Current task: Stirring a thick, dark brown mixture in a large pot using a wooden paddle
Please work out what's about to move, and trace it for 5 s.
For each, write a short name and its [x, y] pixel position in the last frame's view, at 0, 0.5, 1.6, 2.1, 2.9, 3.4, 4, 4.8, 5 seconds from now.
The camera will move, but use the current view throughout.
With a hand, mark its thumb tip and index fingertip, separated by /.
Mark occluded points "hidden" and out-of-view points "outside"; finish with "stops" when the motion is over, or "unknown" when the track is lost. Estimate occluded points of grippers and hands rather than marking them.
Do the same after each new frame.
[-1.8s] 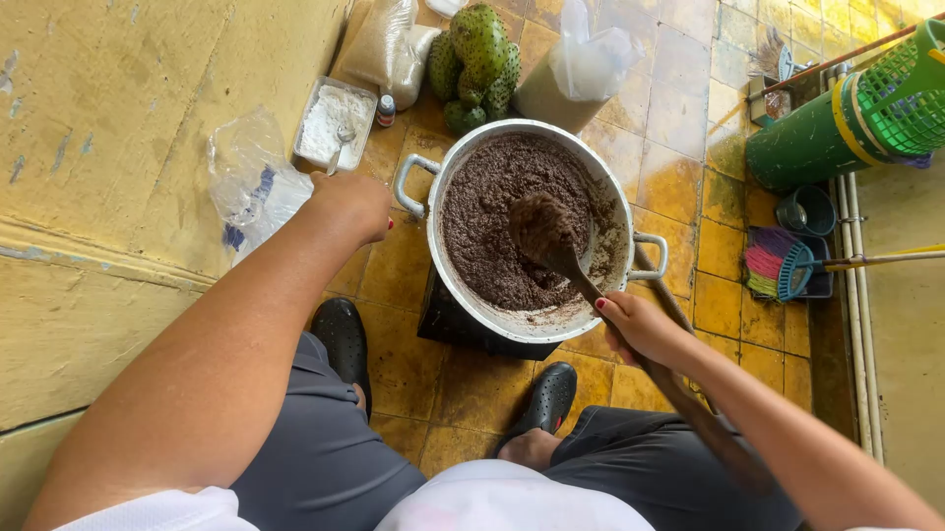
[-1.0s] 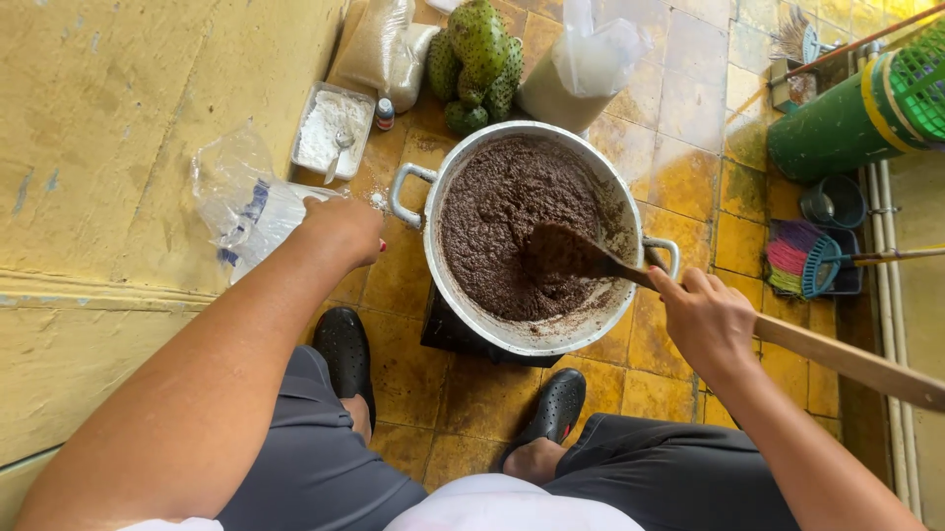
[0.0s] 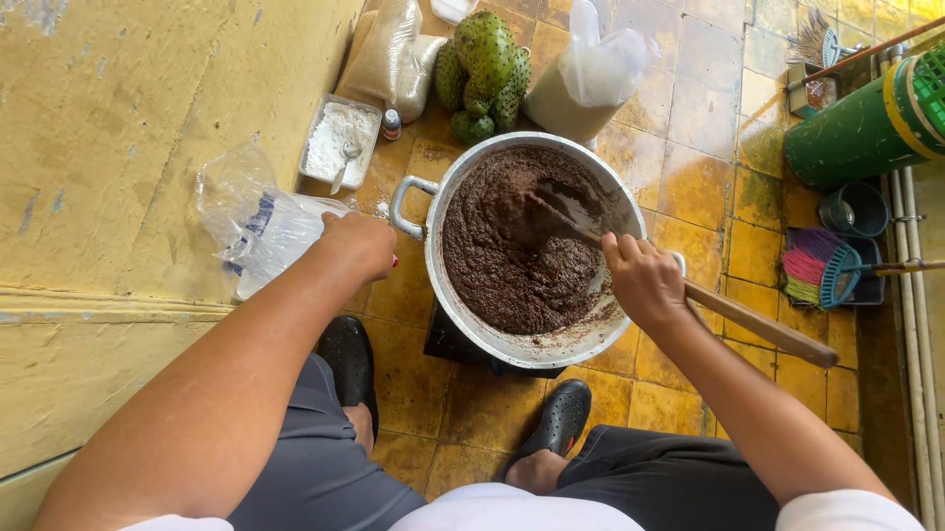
long wooden paddle: [661, 277] [733, 320] [736, 374] [597, 356] [632, 370] [606, 369] [604, 356] [749, 308] [783, 308]
left hand: [384, 257]/[378, 252] [402, 256]/[391, 247] [398, 215]/[398, 201] [402, 218]/[403, 206] [405, 219]/[404, 206] [407, 222]/[406, 206] [403, 222]/[401, 204] [410, 220]/[408, 209] [407, 222]/[410, 210]
right hand: [623, 255]/[610, 242] [694, 308]/[692, 294] [670, 351]/[668, 333] [555, 322]/[562, 315] [622, 316]/[592, 320] [602, 316]/[579, 330] [591, 325]/[580, 331] [704, 291]/[690, 264] [729, 308]/[717, 266]

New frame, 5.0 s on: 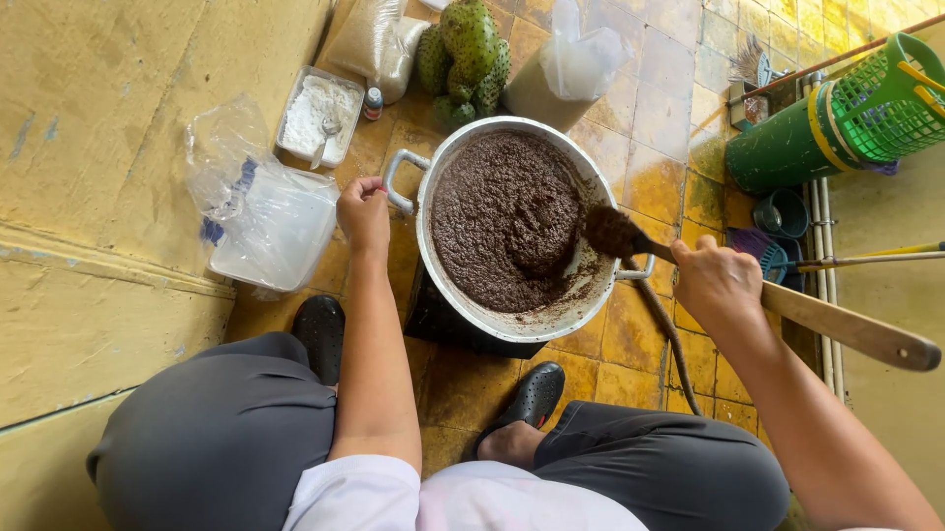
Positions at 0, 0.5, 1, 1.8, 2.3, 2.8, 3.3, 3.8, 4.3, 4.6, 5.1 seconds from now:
long wooden paddle: [731, 283] [605, 335] [517, 328] [603, 336] [600, 317] [575, 315] [692, 295] [674, 324] [524, 339] [501, 295] [571, 318]
right hand: [685, 285]/[676, 247] [587, 348]/[582, 323] [502, 287]/[502, 281] [602, 292]/[573, 290] [603, 280]/[572, 280] [576, 284]/[550, 285] [648, 294]/[644, 278] [642, 328]/[632, 312] [502, 320]/[507, 314] [498, 266]/[492, 268] [578, 286]/[550, 288]

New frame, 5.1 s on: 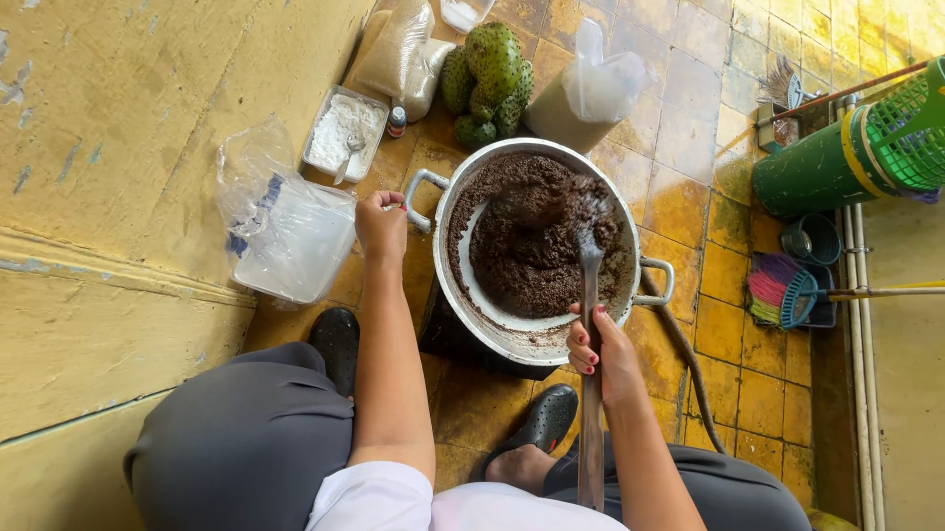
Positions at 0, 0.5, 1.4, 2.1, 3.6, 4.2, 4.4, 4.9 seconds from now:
long wooden paddle: [591, 339] [597, 350] [734, 317] [550, 341] [628, 354] [760, 351] [718, 341] [667, 226]
right hand: [598, 307]/[570, 307] [594, 304]/[571, 309] [701, 323]/[690, 307] [529, 331]/[529, 315] [614, 332]/[604, 337] [703, 328]/[713, 319] [698, 333]/[698, 313] [631, 219]/[633, 207]

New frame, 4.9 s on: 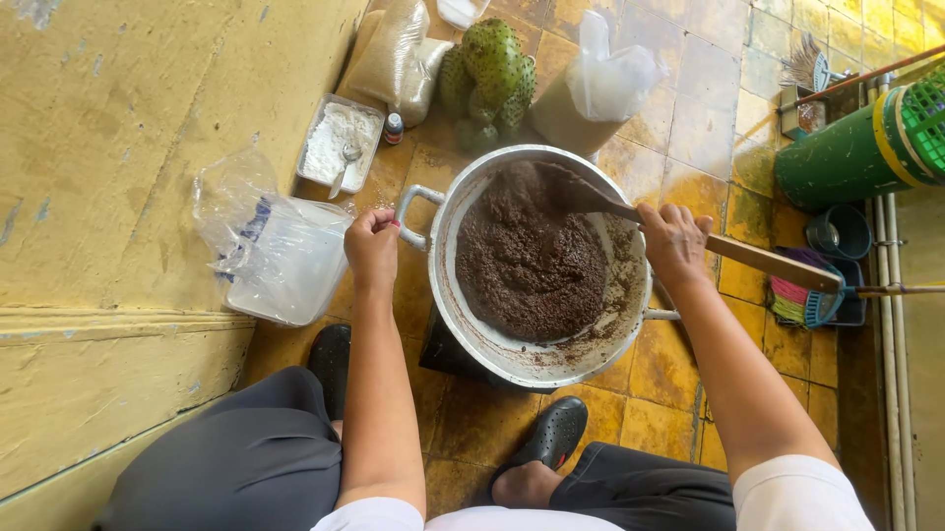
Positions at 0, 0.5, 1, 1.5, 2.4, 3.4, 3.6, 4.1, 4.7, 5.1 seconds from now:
long wooden paddle: [679, 232] [752, 292] [663, 269] [770, 322] [733, 316] [574, 347] [564, 351] [616, 377] [627, 369] [621, 409]
right hand: [641, 224]/[642, 212] [731, 286]/[713, 263] [626, 253]/[619, 243] [720, 309]/[724, 291] [691, 296]/[685, 282] [553, 326]/[557, 319] [545, 303]/[531, 311] [612, 326]/[585, 332] [628, 321]/[594, 322] [607, 346]/[579, 358]

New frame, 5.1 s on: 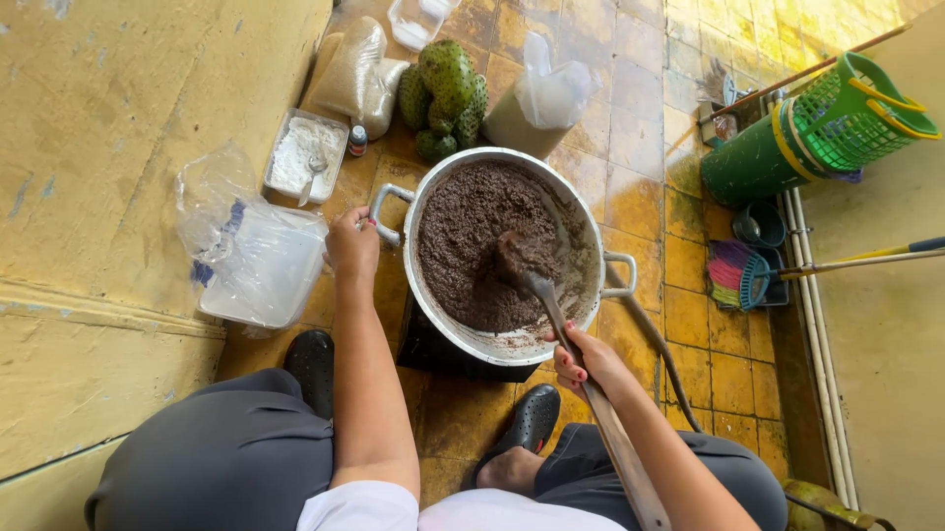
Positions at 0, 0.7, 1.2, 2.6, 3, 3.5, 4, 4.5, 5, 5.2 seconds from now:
long wooden paddle: [588, 376] [726, 302] [587, 358] [569, 335] [580, 349] [625, 312] [683, 300] [677, 325] [523, 362] [499, 325]
right hand: [570, 320]/[547, 334] [669, 308]/[669, 299] [545, 356]/[550, 343] [568, 297]/[547, 304] [571, 308]/[551, 318] [594, 304]/[591, 281] [642, 293]/[634, 268] [626, 337]/[622, 324] [493, 326]/[499, 325] [492, 282]/[486, 288]

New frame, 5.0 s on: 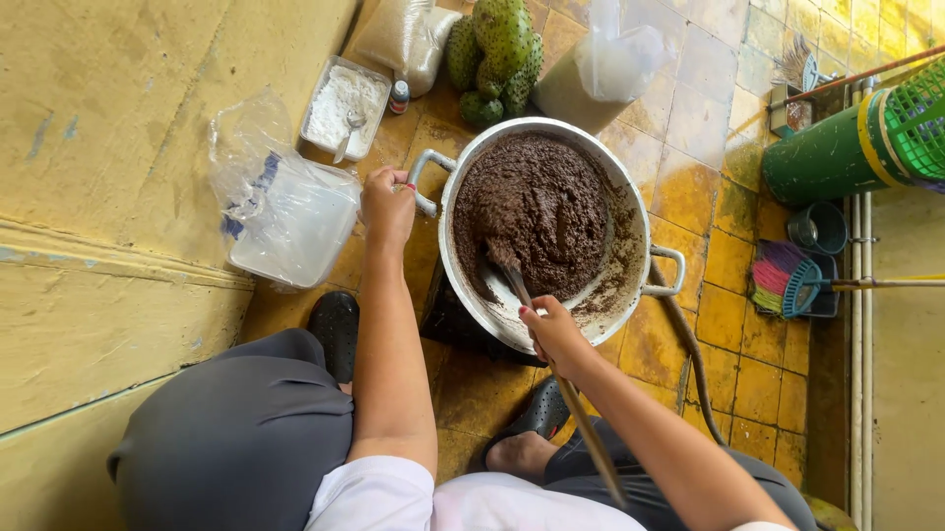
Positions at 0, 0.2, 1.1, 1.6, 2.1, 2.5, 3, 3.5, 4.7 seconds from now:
long wooden paddle: [551, 351] [530, 311] [618, 338] [614, 360] [640, 366] [750, 332] [655, 364] [511, 323] [693, 317]
right hand: [524, 311]/[529, 310] [529, 266]/[521, 270] [625, 294]/[593, 291] [609, 306]/[582, 307] [622, 314]/[603, 322] [697, 331]/[693, 321] [616, 355]/[605, 348] [499, 282]/[501, 283] [648, 302]/[644, 293]

